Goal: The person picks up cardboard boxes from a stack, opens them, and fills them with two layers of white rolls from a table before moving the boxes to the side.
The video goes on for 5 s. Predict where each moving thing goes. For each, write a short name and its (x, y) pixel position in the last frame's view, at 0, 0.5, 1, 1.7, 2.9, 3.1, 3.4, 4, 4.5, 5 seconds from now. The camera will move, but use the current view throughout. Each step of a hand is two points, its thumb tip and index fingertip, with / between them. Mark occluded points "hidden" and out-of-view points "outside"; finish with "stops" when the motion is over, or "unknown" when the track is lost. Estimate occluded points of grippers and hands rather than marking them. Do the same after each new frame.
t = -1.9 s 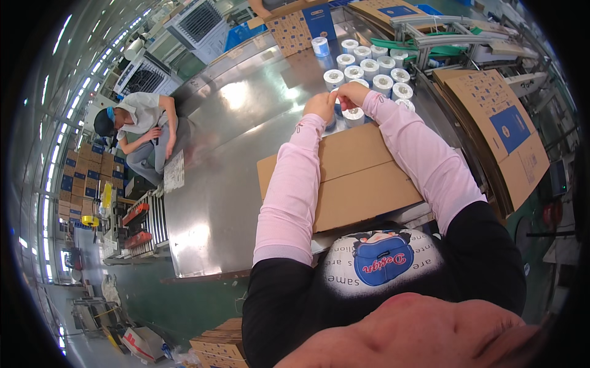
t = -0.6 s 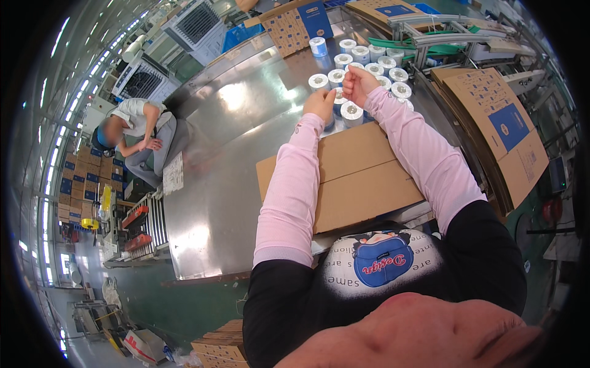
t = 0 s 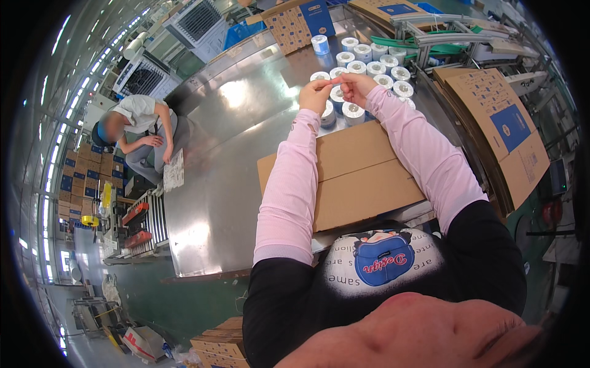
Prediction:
left hand: (331, 85)/(330, 83) (330, 85)/(329, 84) (325, 84)/(325, 85) (321, 84)/(322, 84) (327, 86)/(325, 85) (326, 85)/(325, 86) (318, 82)/(320, 85) (328, 87)/(328, 85) (325, 88)/(324, 86) (330, 85)/(328, 85)

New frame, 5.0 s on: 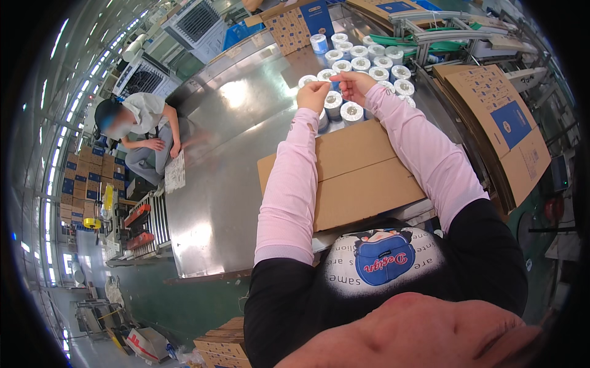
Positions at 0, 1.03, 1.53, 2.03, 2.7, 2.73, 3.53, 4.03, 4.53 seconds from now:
cardboard box: (346, 175) (346, 175) (346, 175) (346, 175) (346, 175) (346, 175) (392, 158) (311, 171) (336, 190)
left hand: (328, 84)/(326, 84) (324, 85)/(322, 86) (326, 86)/(325, 84) (321, 91)/(318, 92) (314, 94)/(313, 93) (309, 95)/(308, 93) (315, 167)/(316, 158) (310, 187)/(313, 177) (343, 187)/(352, 180)
right hand: (341, 73)/(331, 78) (331, 72)/(322, 83) (336, 75)/(330, 84) (322, 92)/(320, 95) (309, 114)/(309, 111) (308, 123)/(307, 115) (445, 133)/(440, 112) (373, 170)/(372, 156) (356, 148)/(357, 128)

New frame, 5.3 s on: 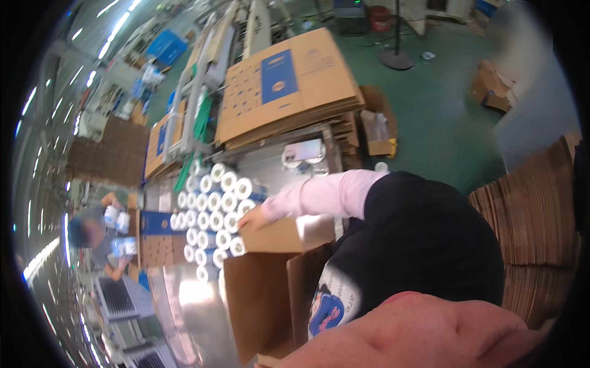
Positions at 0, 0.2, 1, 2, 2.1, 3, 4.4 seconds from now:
cardboard box: (277, 290) (280, 296) (291, 282) (281, 258) stops
pair of white wrapped rolls: hidden hidden (225, 257) (224, 239) (225, 238) (253, 281) (303, 258)
pair of white wrapped rolls: hidden hidden (225, 223) (243, 205) (245, 203) (264, 232) (289, 236)
pair of white wrapped rolls: hidden hidden hidden (228, 220) (228, 220) (228, 220) (240, 232)
pair of white wrapped rolls: hidden hidden hidden (254, 174) (254, 174) (254, 174) (267, 192)
left hand: (243, 335)/(232, 335) (269, 342)/(260, 343) (256, 311)/(263, 318) (251, 241)/(245, 240) (250, 239)/(247, 237) (287, 284)/(278, 279) (244, 228)/(237, 230)
right hand: (253, 234)/(241, 229) (281, 229)/(277, 227) (247, 246)/(233, 236) (255, 207)/(248, 204) (256, 208)/(249, 205) (270, 225)/(265, 234) (263, 197)/(257, 194)

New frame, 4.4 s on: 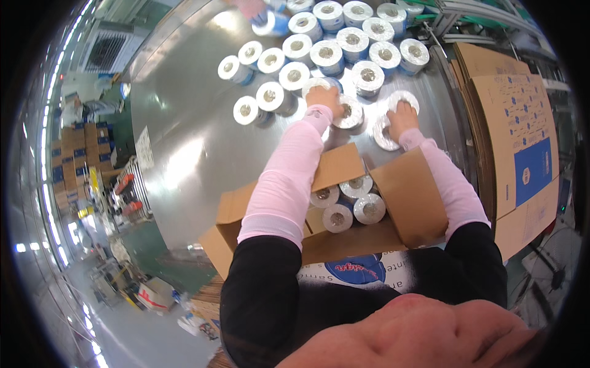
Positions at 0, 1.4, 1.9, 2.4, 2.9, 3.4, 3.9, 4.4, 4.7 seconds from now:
cardboard box: (332, 212) (316, 209) (312, 202) (312, 202) (312, 202) (309, 208) (315, 206) stops
pair of white wrapped rolls: (333, 102) (273, 232) (273, 232) (273, 232) hidden hidden hidden hidden hidden
pair of white wrapped rolls: (395, 120) (298, 216) (298, 216) (298, 216) hidden hidden hidden hidden hidden
pair of white wrapped rolls: (259, 104) (259, 104) (260, 105) (259, 92) (251, 250) (248, 225) stops
pair of white wrapped rolls: (391, 66) (391, 66) (389, 81) (400, 108) (296, 224) (295, 230) stops
pair of white wrapped rolls: hidden (308, 74) (308, 74) (308, 74) (308, 74) (308, 74) (304, 78) (302, 98) (271, 121)
pair of white wrapped rolls: hidden (364, 56) (364, 56) (364, 56) (364, 56) (364, 56) (367, 59) (371, 109) (384, 95)
left hand: (341, 104)/(333, 91) (268, 143)/(268, 132) (275, 101)/(256, 101) (247, 107)/(241, 101) (253, 257)/(258, 248) (262, 153)/(264, 139) (325, 75)/(303, 75) (306, 99)/(296, 91) (260, 140)/(266, 115)
right hand: (390, 123)/(392, 111) (328, 172)/(323, 154) (372, 85)/(383, 72) (388, 127)/(386, 110) (293, 247)/(280, 236) (343, 158)/(337, 144) (366, 58)/(371, 45) (368, 111)/(369, 100) (403, 96)/(400, 90)

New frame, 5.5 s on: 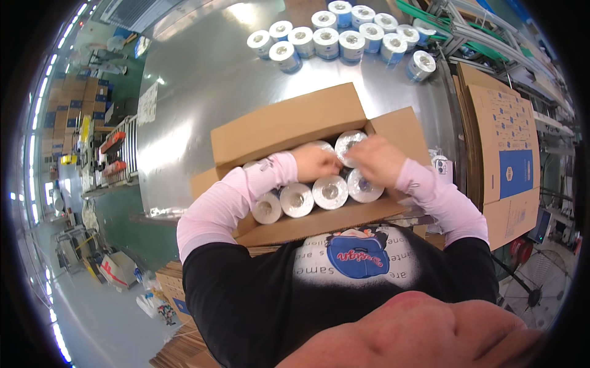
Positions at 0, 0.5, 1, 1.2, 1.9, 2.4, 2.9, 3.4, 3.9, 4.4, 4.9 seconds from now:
cardboard box: (313, 170) (313, 170) (313, 170) (313, 170) (313, 170) (301, 168) (308, 162) stops
pair of white wrapped rolls: (338, 44) (343, 43) (336, 52) (337, 63) (239, 162) (245, 197) (234, 180) stops
pair of white wrapped rolls: (407, 57) (405, 66) (387, 68) (362, 96) (362, 116) (283, 181) stops
pair of white wrapped rolls: (293, 49) (293, 49) (293, 49) (293, 49) (293, 49) (293, 49) (293, 49) (292, 53) (299, 47) (315, 57) (308, 182)
pair of white wrapped rolls: hidden hidden hidden (380, 48) (380, 48) (380, 48) (380, 48) (375, 62) (383, 120) (390, 107) (372, 135)
left hand: (331, 175)/(335, 167) (342, 51)/(334, 44) (350, 55)/(335, 46) (342, 70)/(336, 58) (234, 160)/(235, 139) (243, 190)/(248, 169) (300, 84)/(293, 73) (287, 58)/(276, 58) (309, 59)/(309, 53) (299, 62)/(298, 55) (300, 170)/(305, 157)
right hand: (366, 162)/(353, 154) (414, 69)/(418, 61) (375, 73)/(386, 63) (355, 106)/(357, 93) (375, 96)/(354, 84) (310, 162)/(289, 142) (370, 65)/(371, 56) (367, 66)/(375, 54) (381, 132)/(381, 119) (398, 118)/(398, 108) (392, 131)/(373, 122)

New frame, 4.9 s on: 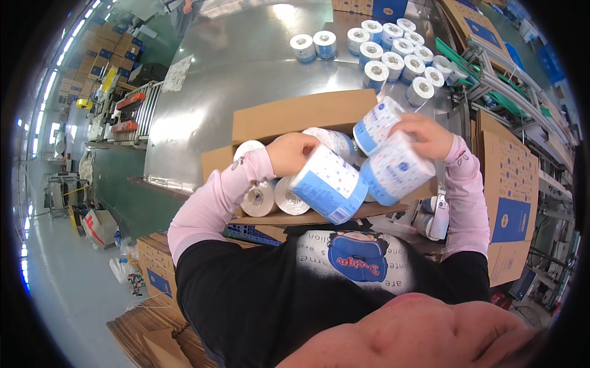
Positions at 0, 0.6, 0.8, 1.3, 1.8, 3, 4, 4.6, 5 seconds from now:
cardboard box: (313, 161) (313, 161) (313, 161) (313, 161) (325, 171) (323, 158) (219, 163) (167, 89) (145, 83)
pair of white wrapped rolls: (326, 175) (332, 189) (340, 195) (345, 188) (338, 183) (338, 183) hidden hidden hidden
pair of white wrapped rolls: (390, 150) (378, 175) (383, 186) (382, 183) (382, 184) hidden hidden hidden hidden
left hand: (319, 165)/(326, 154) (315, 188)/(325, 178) (332, 188)/(345, 181) (346, 199)/(366, 195) (350, 200)/(381, 189) (303, 172)/(293, 140) (314, 204)/(322, 168) (210, 100)/(190, 102) (288, 195)/(288, 189)
right hand: (408, 150)/(394, 138) (375, 192)/(374, 179) (381, 200)/(379, 187) (381, 199)/(377, 187) (434, 162)/(428, 163) (370, 108)/(376, 92) (331, 173)/(340, 156) (323, 202)/(324, 198) (315, 204)/(317, 196)

